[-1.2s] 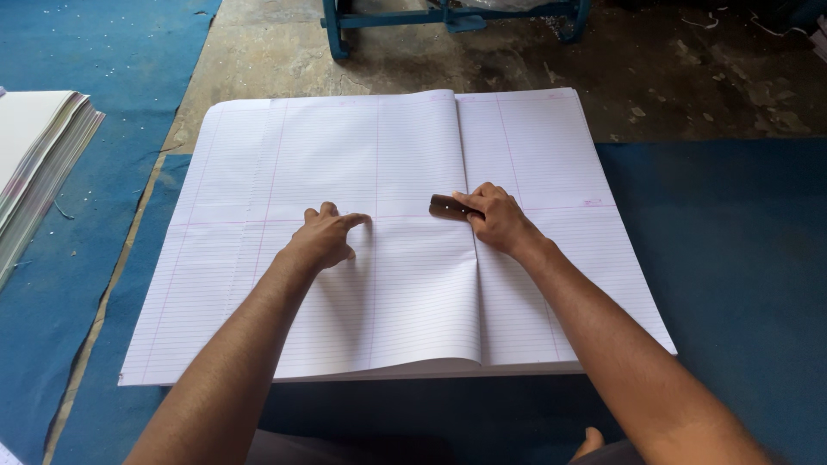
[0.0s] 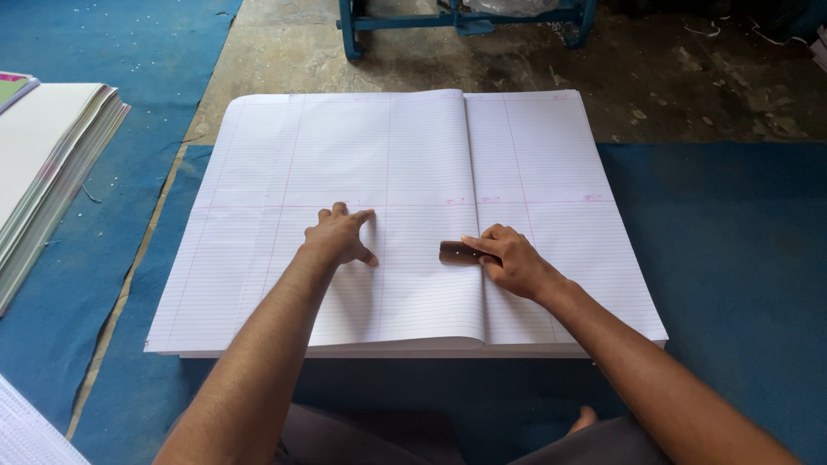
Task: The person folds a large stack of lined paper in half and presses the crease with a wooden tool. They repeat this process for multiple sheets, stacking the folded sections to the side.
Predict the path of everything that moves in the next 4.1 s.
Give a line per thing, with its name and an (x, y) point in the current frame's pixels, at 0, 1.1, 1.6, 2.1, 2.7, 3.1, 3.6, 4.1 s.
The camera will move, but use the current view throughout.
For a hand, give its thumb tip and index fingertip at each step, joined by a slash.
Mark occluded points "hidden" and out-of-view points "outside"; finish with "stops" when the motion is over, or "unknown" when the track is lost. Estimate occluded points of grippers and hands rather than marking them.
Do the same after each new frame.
wooden creasing tool: (474, 254) (489, 319) (495, 323) (574, 244) (591, 246) (594, 247) (594, 247) hidden
folded section of lined paper: (381, 213) (385, 213) (385, 210) (381, 212) (381, 208) (380, 210) (394, 210) (441, 203)
left hand: (376, 271)/(371, 212) (375, 271)/(371, 213) (378, 269)/(371, 212) (374, 262)/(359, 210) (261, 211)/(248, 208) (265, 225)/(258, 229) (276, 230)/(271, 227) (328, 225)/(324, 221)
right hand: (486, 261)/(463, 242) (499, 323)/(471, 310) (509, 327)/(481, 316) (576, 246)/(574, 220) (588, 237)/(597, 220) (484, 211)/(494, 205) (479, 205)/(483, 207) (528, 189)/(530, 192)

